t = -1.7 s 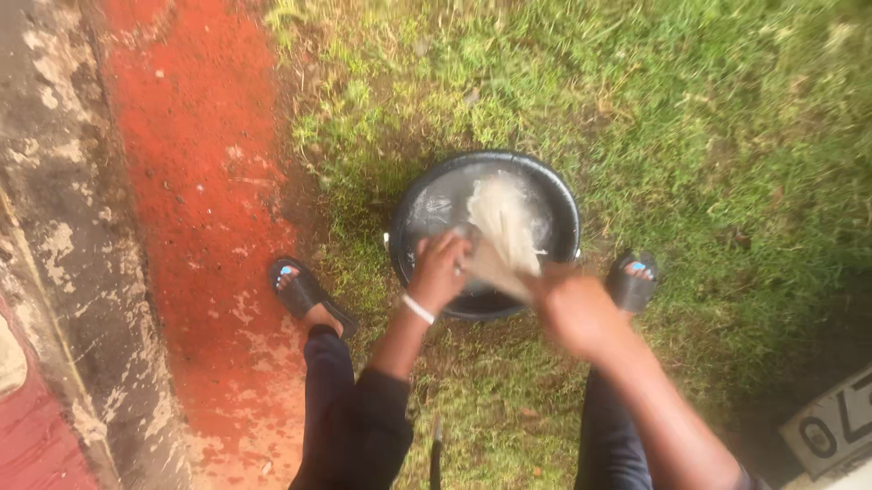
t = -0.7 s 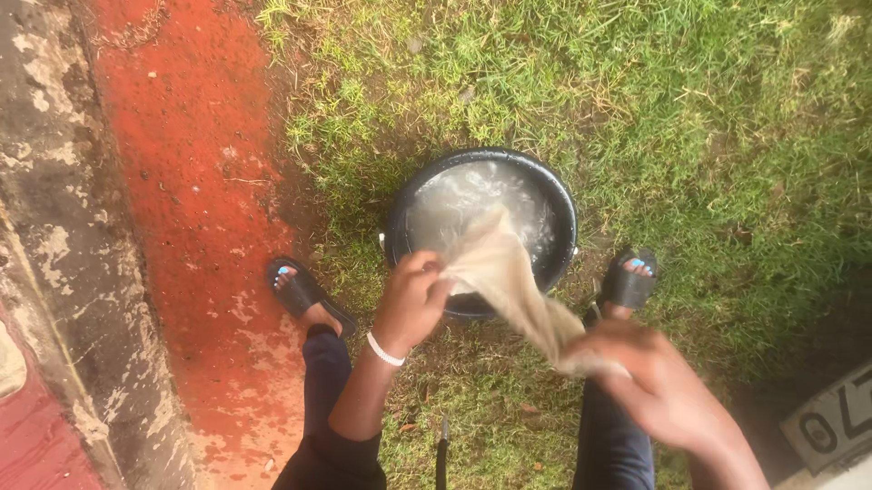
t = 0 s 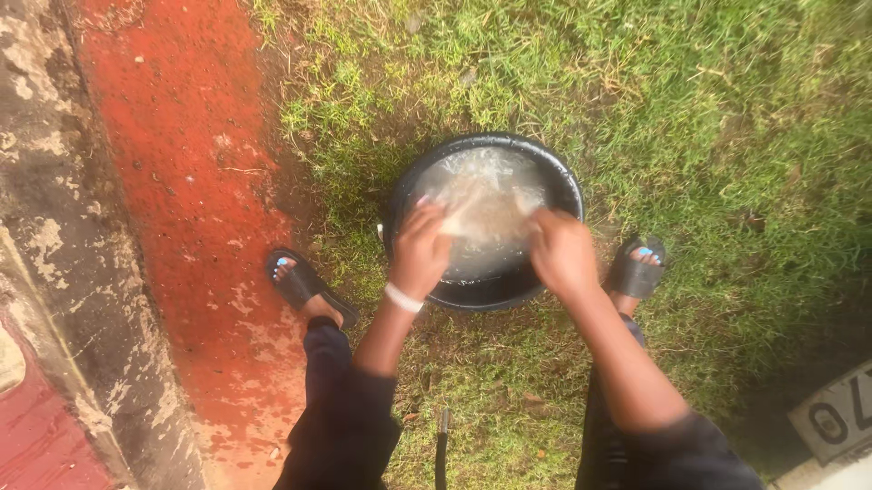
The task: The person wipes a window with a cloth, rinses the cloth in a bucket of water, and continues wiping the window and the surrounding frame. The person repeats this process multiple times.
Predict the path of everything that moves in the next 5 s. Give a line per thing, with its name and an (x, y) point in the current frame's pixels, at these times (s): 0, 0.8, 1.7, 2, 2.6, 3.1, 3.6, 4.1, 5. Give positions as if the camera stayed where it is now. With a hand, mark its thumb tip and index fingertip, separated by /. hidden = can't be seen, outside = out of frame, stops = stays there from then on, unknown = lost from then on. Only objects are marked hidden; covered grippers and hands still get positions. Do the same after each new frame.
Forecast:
beige frayed cloth: (484, 211) (481, 246) (471, 218) (466, 199) (487, 215) (449, 200) (476, 297) (467, 266) (459, 216)
left hand: (439, 231)/(449, 208) (499, 312)/(487, 295) (457, 222)/(472, 223) (464, 206)/(466, 222) (483, 231)/(490, 222) (444, 221)/(415, 207) (462, 216)/(459, 210) (410, 247)/(450, 242) (430, 226)/(430, 217)
right hand: (538, 233)/(530, 226) (485, 258)/(484, 230) (522, 261)/(516, 227) (490, 259)/(483, 230) (485, 236)/(490, 243) (487, 234)/(496, 209) (487, 352)/(459, 325) (501, 277)/(501, 248) (472, 255)/(481, 248)

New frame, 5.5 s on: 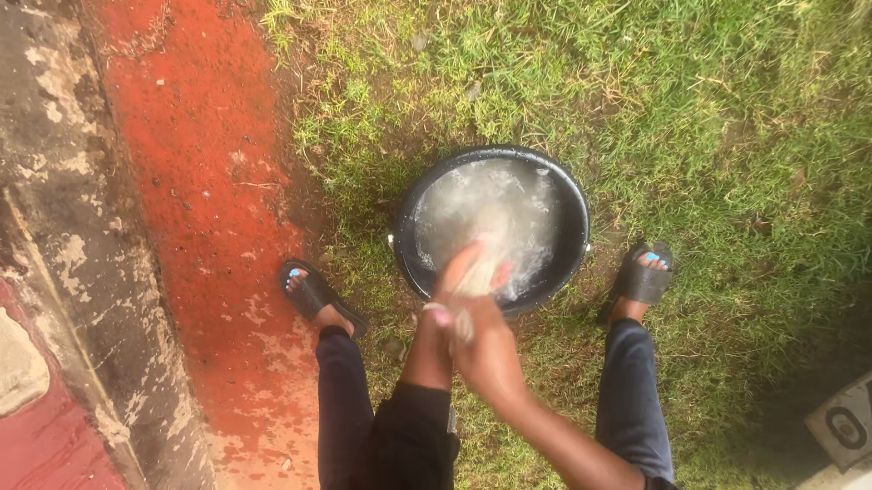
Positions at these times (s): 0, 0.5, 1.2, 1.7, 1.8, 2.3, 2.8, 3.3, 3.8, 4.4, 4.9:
beige frayed cloth: (480, 268) (495, 240) (476, 242) (484, 229) (490, 241) (485, 216) (493, 231) (450, 204) (504, 314) (502, 312) (492, 375)
left hand: (477, 240)/(488, 234) (493, 242)/(489, 221) (472, 217)/(494, 222) (488, 236)/(484, 226) (484, 236)/(471, 218) (477, 218)/(459, 210) (481, 222)/(487, 215) (459, 227)/(421, 210) (474, 229)/(476, 227) (477, 307)/(467, 252) (517, 333)/(515, 323)
right hand: (450, 310)/(459, 300) (509, 221)/(512, 227) (452, 294)/(460, 284) (486, 238)/(495, 238) (505, 229)/(514, 219) (482, 253)/(484, 243) (464, 248)/(470, 258) (491, 229)/(496, 207) (528, 328)/(510, 298) (521, 316)/(481, 311) (498, 405)/(461, 409)

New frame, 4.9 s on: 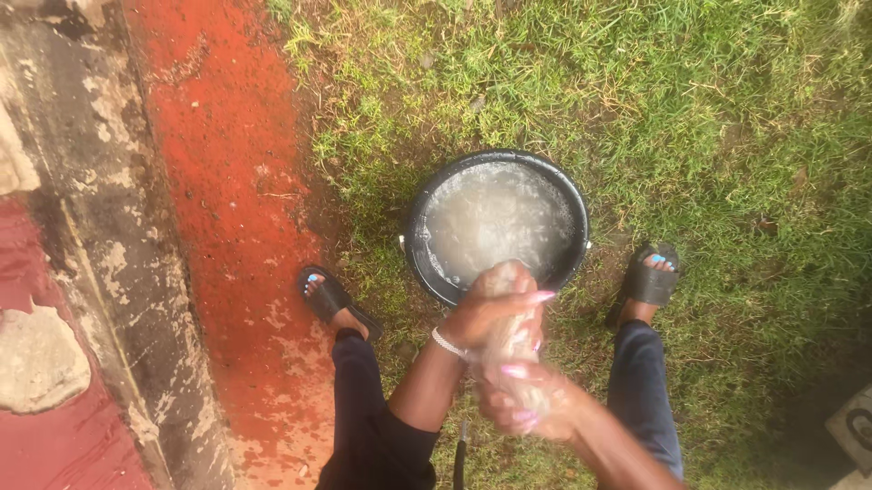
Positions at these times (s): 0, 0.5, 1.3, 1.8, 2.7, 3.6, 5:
beige frayed cloth: (510, 340) (522, 338) (509, 353) (499, 298) (574, 365) (702, 420) hidden
left hand: (533, 300)/(530, 292) (543, 280)/(532, 270) (527, 301)/(540, 284) (492, 243)/(481, 235) (607, 330)/(611, 315) (690, 437)/(678, 380) unknown
right hand: (515, 367)/(480, 374) (500, 361)/(492, 339) (480, 385)/(480, 348) (484, 311)/(503, 288) (537, 406)/(530, 392) (731, 414)/(672, 378) unknown

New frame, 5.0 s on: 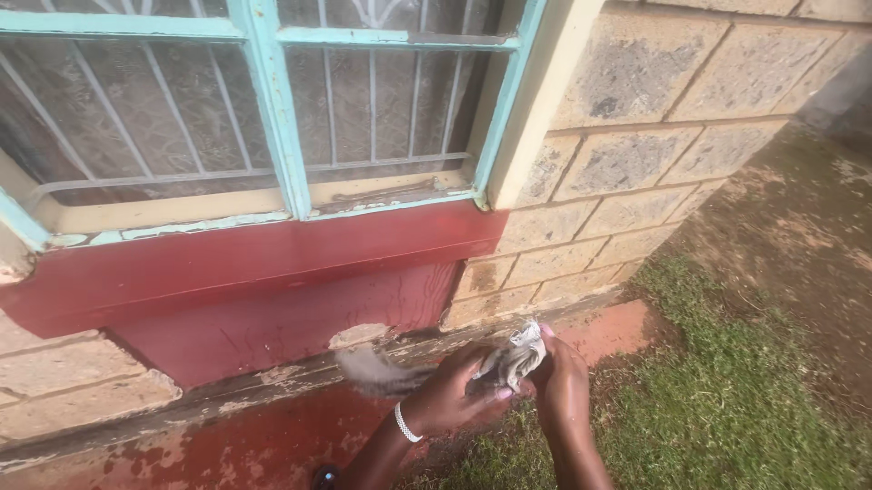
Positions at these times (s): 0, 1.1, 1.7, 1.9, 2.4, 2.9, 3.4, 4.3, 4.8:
beige frayed cloth: (507, 362) (355, 267) (383, 276) (380, 270) (404, 265) (405, 249) (411, 237) (340, 170) outside
left hand: (501, 396)/(500, 352) (292, 242)/(310, 225) (312, 246)/(321, 250) (323, 230)/(340, 234) (325, 224)/(322, 241) (332, 233)/(333, 216) (308, 196)/(312, 212) (298, 136)/(301, 132) (322, 59)/(278, 12)
right hand: (547, 337)/(522, 340) (423, 260)/(415, 267) (480, 271)/(470, 275) (481, 260)/(471, 261) (519, 242)/(525, 244) (499, 249)/(493, 243) (505, 204)/(502, 202) (404, 164)/(399, 157) outside

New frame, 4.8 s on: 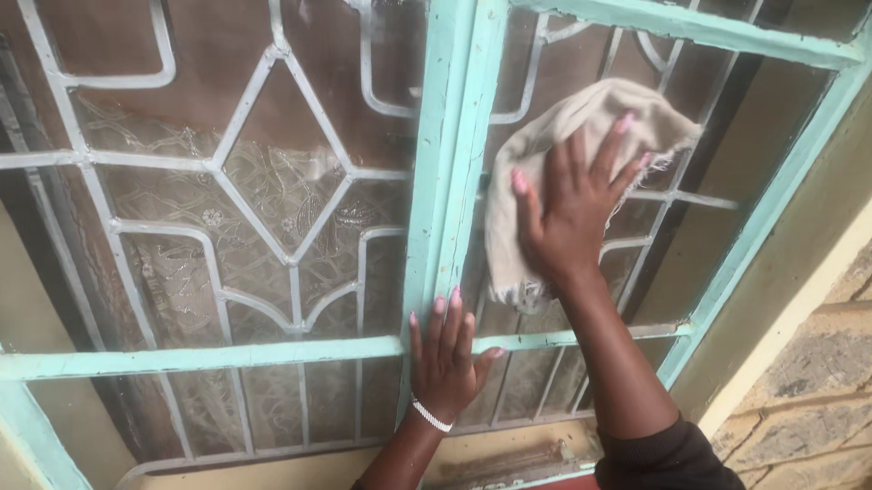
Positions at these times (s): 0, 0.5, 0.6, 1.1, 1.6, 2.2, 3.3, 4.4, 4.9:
beige frayed cloth: (579, 163) (660, 138) (623, 98) (541, 102) (618, 241) (711, 193) (659, 238) (589, 129) (569, 247)
left hand: (508, 351)/(469, 310) (514, 358)/(468, 310) (512, 355)/(468, 308) (498, 343)/(456, 302) (506, 343)/(462, 299) (491, 334)/(459, 298) (491, 328)/(466, 296) (502, 360)/(464, 314) (448, 343)/(413, 309)
right hand: (527, 175)/(572, 125) (598, 151)/(625, 118) (553, 113)/(582, 65) (519, 134)/(536, 79) (582, 249)/(607, 210) (653, 202)/(695, 161) (645, 242)/(663, 219) (527, 120)/(572, 68) (541, 255)/(551, 215)

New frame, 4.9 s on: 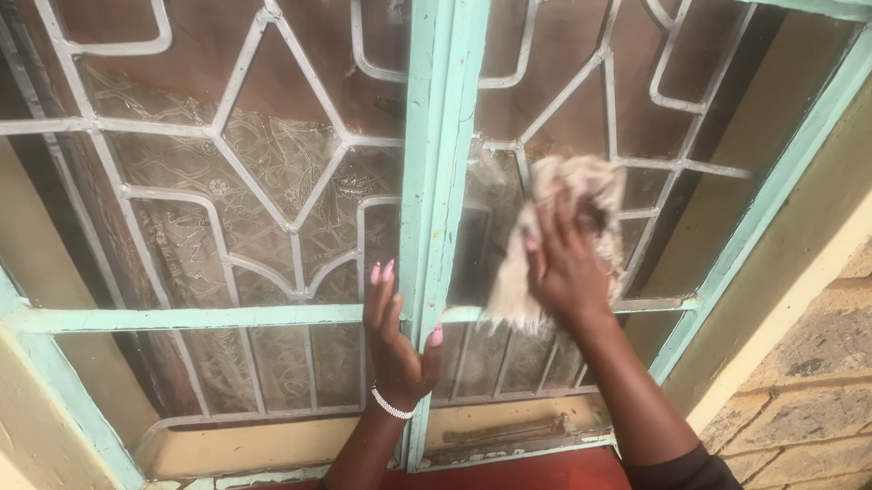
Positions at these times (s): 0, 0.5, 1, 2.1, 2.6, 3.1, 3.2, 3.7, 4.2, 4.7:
beige frayed cloth: (565, 231) (640, 214) (554, 321) (512, 334) (507, 314) (473, 334) (485, 327) (485, 313) (474, 335) (480, 335)
left hand: (436, 326)/(399, 292) (468, 348)/(432, 306) (464, 363)/(426, 308) (466, 363)/(426, 303) (444, 357)/(418, 304) (437, 353)/(412, 304) stops
right hand: (536, 238)/(548, 198) (586, 234)/(595, 193) (515, 331)/(511, 313) (479, 333)/(474, 302) (467, 338)/(449, 310) (455, 340)/(440, 316) (460, 334)/(455, 305) (454, 326)/(437, 307) (454, 335)/(438, 311) (453, 339)/(438, 317)

